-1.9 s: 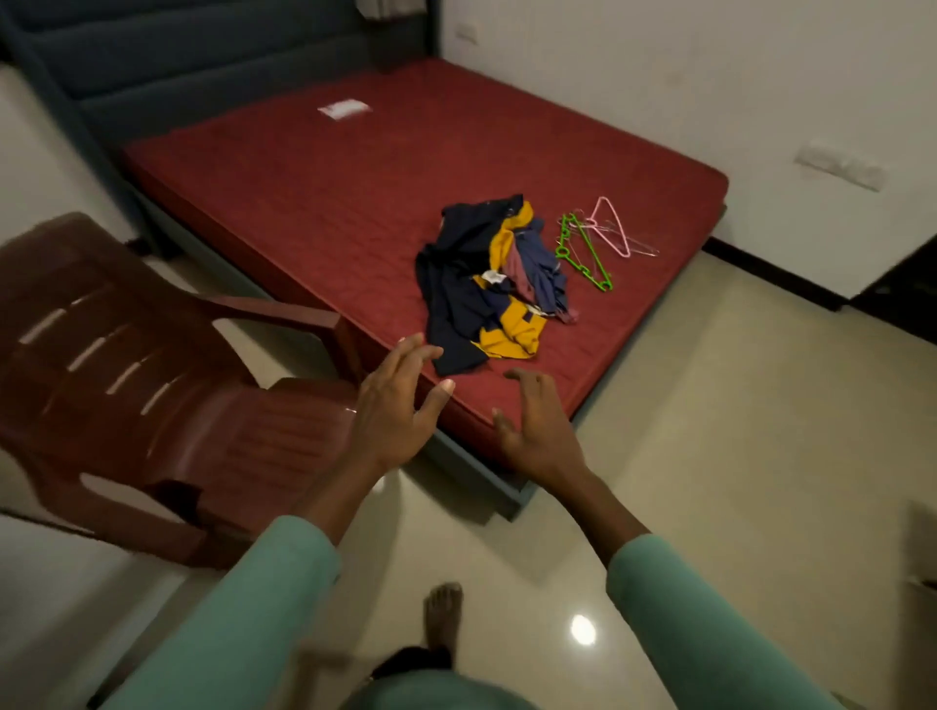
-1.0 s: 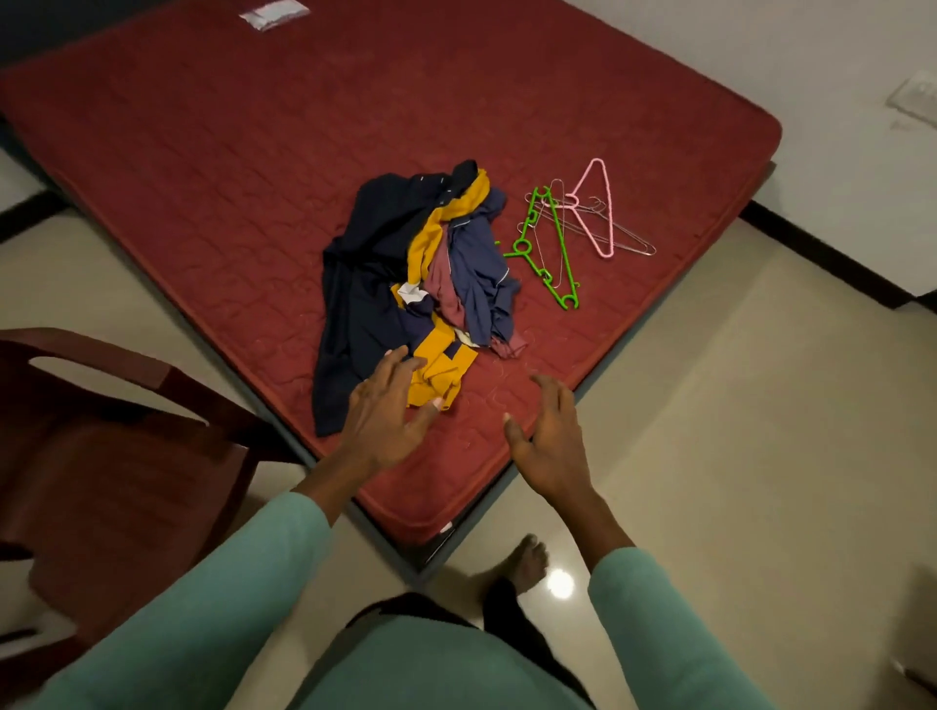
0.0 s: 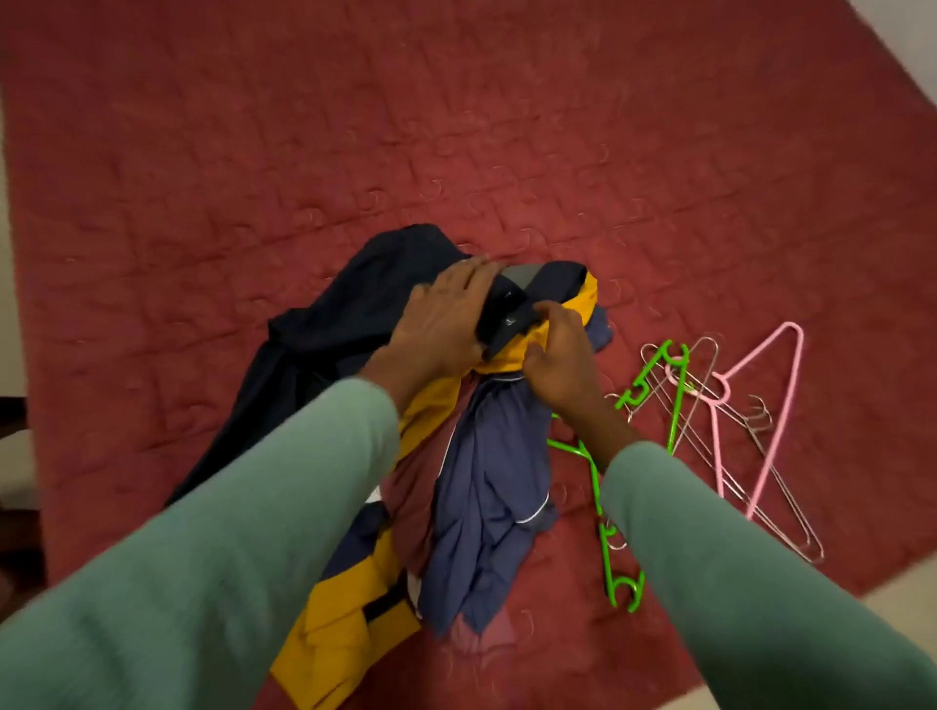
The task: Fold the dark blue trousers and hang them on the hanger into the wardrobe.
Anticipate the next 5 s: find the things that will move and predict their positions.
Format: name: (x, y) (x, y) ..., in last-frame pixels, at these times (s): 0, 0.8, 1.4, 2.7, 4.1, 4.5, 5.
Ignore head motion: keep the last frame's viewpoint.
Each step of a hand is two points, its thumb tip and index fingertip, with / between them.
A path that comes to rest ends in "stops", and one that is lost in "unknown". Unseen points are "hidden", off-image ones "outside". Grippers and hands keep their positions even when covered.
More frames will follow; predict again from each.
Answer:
dark blue trousers: (351, 322) (345, 354) (373, 467) outside hidden hidden outside
left hand: (489, 335)/(494, 266) (326, 446)/(329, 429) (493, 633)/(401, 680) unknown
right hand: (538, 352)/(540, 321) (531, 360)/(511, 339) (720, 466)/(722, 468) unknown

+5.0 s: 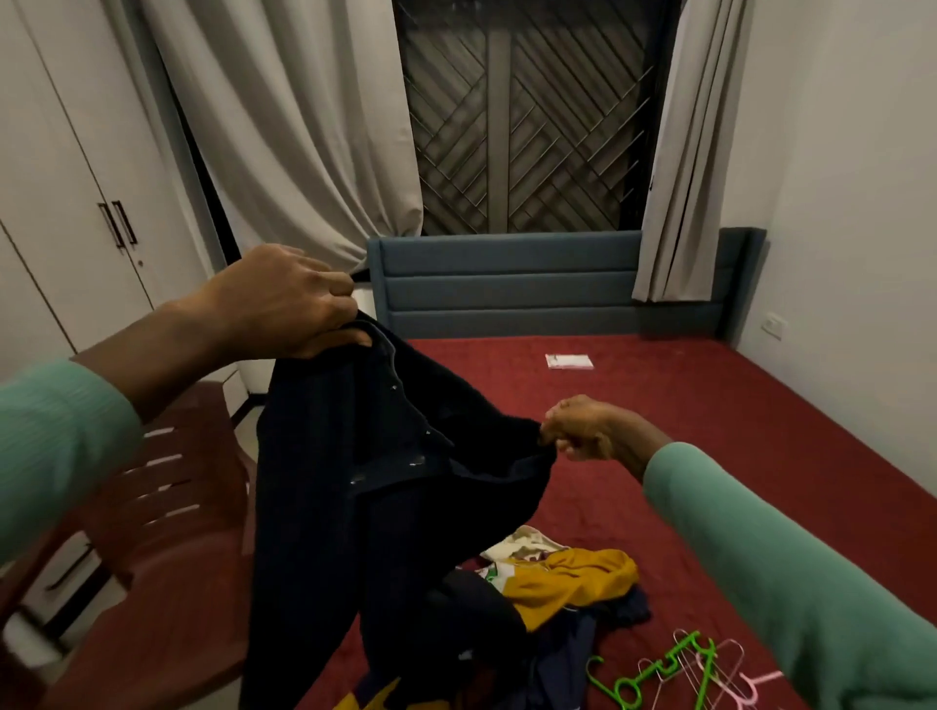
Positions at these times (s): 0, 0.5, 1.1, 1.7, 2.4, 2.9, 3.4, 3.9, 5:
dark blue trousers: (373, 505) (404, 516) (397, 500) (360, 408) (475, 474) (498, 659) outside (527, 689) (508, 693)
left hand: (369, 332)/(329, 315) (367, 385)/(332, 365) (332, 362)/(295, 367) (219, 182)/(151, 185) (351, 367)/(348, 373) (473, 511)/(462, 509) (530, 540)/(526, 518) (486, 534)/(495, 501) (506, 537)/(486, 519)
right hand: (551, 445)/(548, 438) (595, 398)/(593, 401) (580, 398)/(566, 390) (509, 204)/(545, 235) (564, 341)/(565, 359) (528, 514)/(530, 511) (536, 538)/(535, 529) (554, 576)/(537, 546) (595, 520)/(589, 478)

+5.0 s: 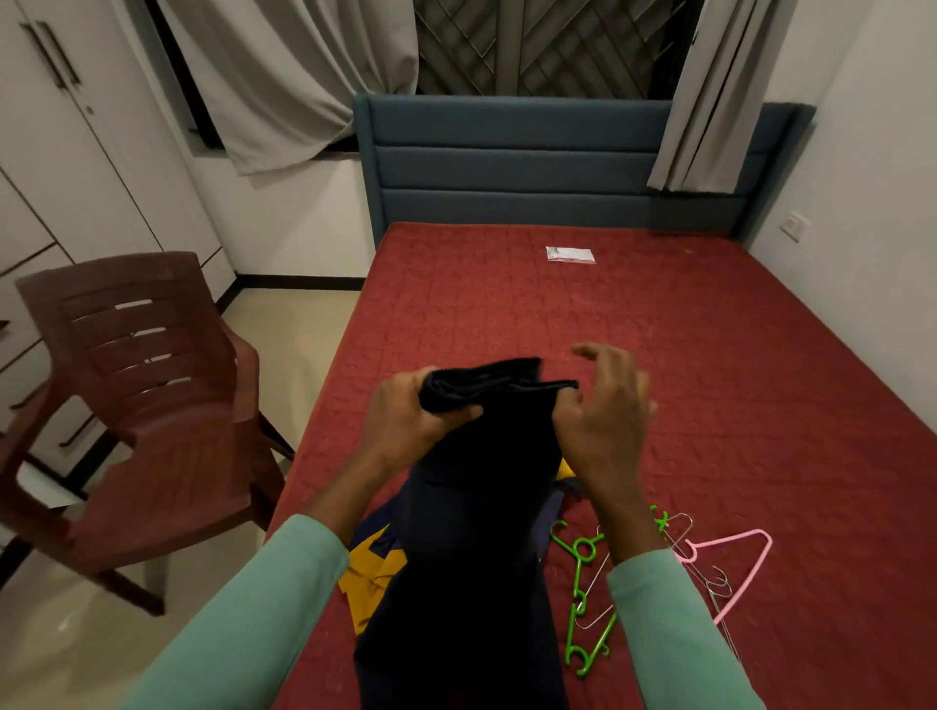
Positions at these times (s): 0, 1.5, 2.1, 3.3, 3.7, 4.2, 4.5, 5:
dark blue trousers: (468, 542) (322, 490) (167, 353) (449, 531) (493, 640) (520, 646) (515, 641) (455, 637)
left hand: (478, 410)/(460, 392) (259, 422)/(327, 428) (55, 283)/(81, 297) (415, 604)/(411, 590) outside outside (493, 708)/outside (317, 644)/(307, 655)
right hand: (570, 398)/(570, 357) (362, 290)/(388, 250) (441, 192)/(424, 208) (631, 526)/(661, 448) (700, 658)/(704, 632) (718, 615)/(738, 610) (597, 626)/(590, 612) (424, 609)/(426, 574)

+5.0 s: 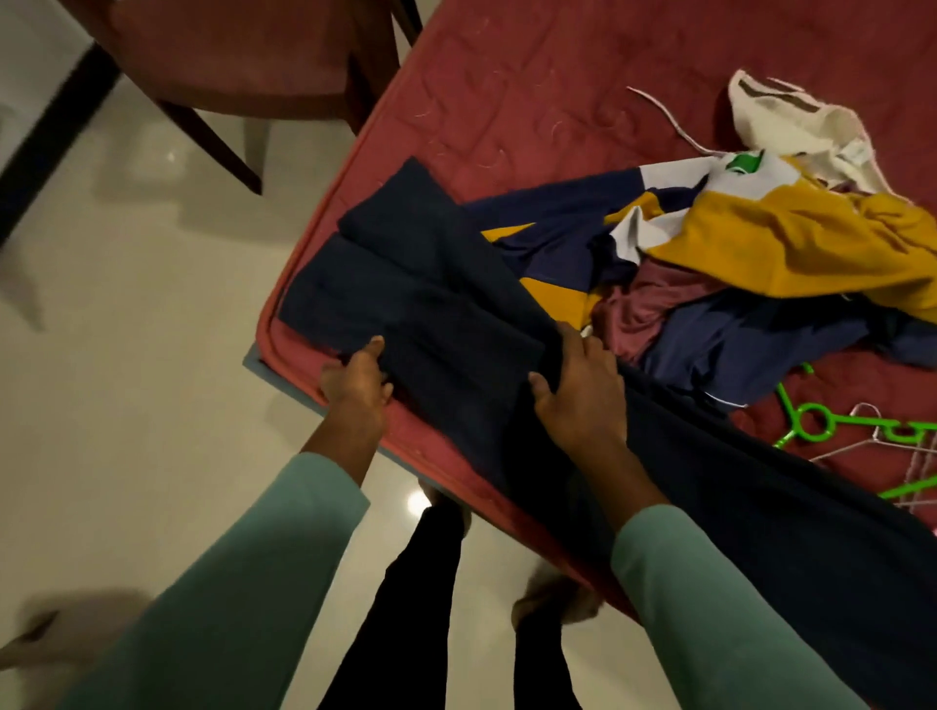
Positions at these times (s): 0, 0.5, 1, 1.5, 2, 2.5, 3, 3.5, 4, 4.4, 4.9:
dark blue trousers: (564, 432) (607, 453) (623, 427) (624, 402) (578, 388) (528, 375) (545, 371) (582, 395) (606, 416) (603, 411) (590, 423)
left hand: (382, 335)/(368, 339) (628, 323)/(634, 299) (444, 292)/(395, 263) (382, 198)/(380, 196) (332, 222)/(320, 242) (334, 252)/(326, 255) (339, 256)/(298, 240) (353, 265)/(335, 272) (430, 338)/(388, 318) (429, 356)/(393, 328) (388, 319)/(365, 331)
right hand: (537, 375)/(561, 330) (679, 382)/(675, 371) (729, 309)/(741, 307) (525, 314)/(544, 276) (471, 289)/(475, 297) (421, 215)/(432, 224) (434, 303)/(447, 307) (540, 468)/(547, 455) (540, 454)/(555, 460) (536, 456)/(547, 460) (529, 478)/(539, 457)

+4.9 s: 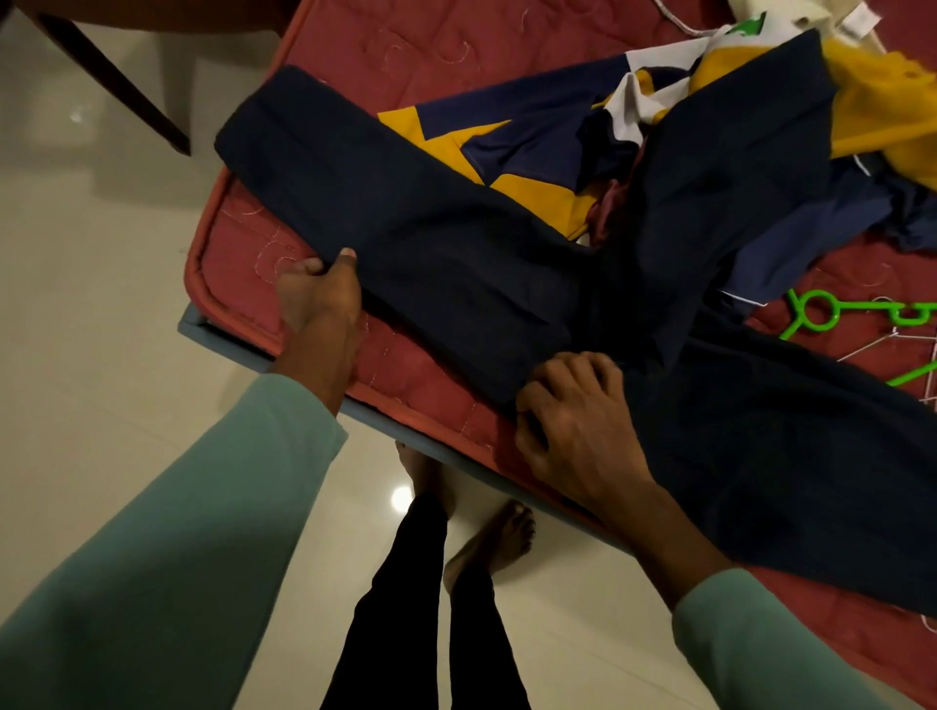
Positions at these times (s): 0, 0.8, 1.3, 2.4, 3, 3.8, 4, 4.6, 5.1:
dark blue trousers: (600, 337) (597, 357) (534, 336) (510, 300) (572, 350) (580, 335) (574, 324) (693, 345) hidden
left hand: (347, 240)/(320, 259) (325, 208)/(335, 226) (325, 187)/(325, 181) (305, 199)/(282, 211) (485, 354)/(481, 368) (559, 399)/(542, 412) (556, 403)/(557, 403) (580, 343)/(583, 304) unknown
right hand: (535, 407)/(544, 383) (388, 283)/(367, 230) (444, 216)/(470, 206) (491, 130)/(496, 139) (670, 354)/(687, 336) (664, 309)/(673, 319) (646, 315)/(663, 319) outside/(876, 182) unknown

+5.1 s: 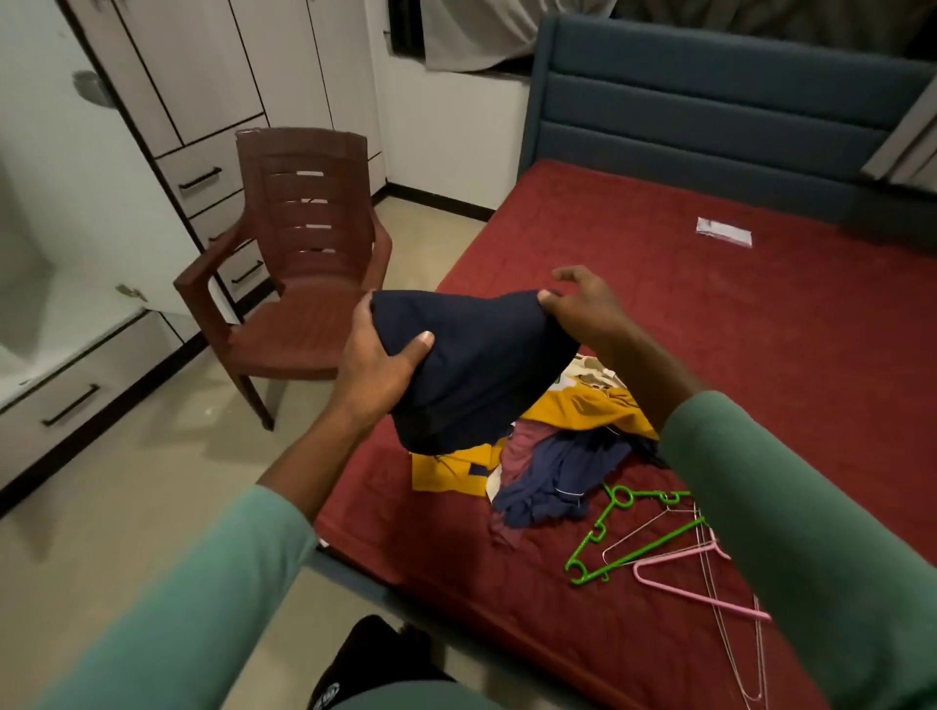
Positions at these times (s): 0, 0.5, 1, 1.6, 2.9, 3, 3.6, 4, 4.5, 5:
dark blue trousers: (468, 363) (451, 406) (383, 300) (466, 463) (476, 475) (482, 473) (491, 489) (478, 487) (486, 482) (485, 483)
left hand: (426, 328)/(376, 282) (363, 256)/(372, 278) (309, 295)/(321, 286) (513, 554)/(500, 548) (501, 497)/(488, 492) (514, 505)/(501, 499) (446, 448)/(452, 457) (430, 449)/(445, 453) (425, 437)/(427, 442) (418, 425)/(405, 431)
right hand: (541, 292)/(548, 274) (487, 251)/(510, 268) (455, 250)/(458, 248) (568, 489)/(565, 478) (533, 531)/(556, 506) (515, 549)/(535, 511) (532, 585)/(541, 544) (530, 463)/(548, 458) (497, 487)/(510, 459) (481, 493)/(508, 466)

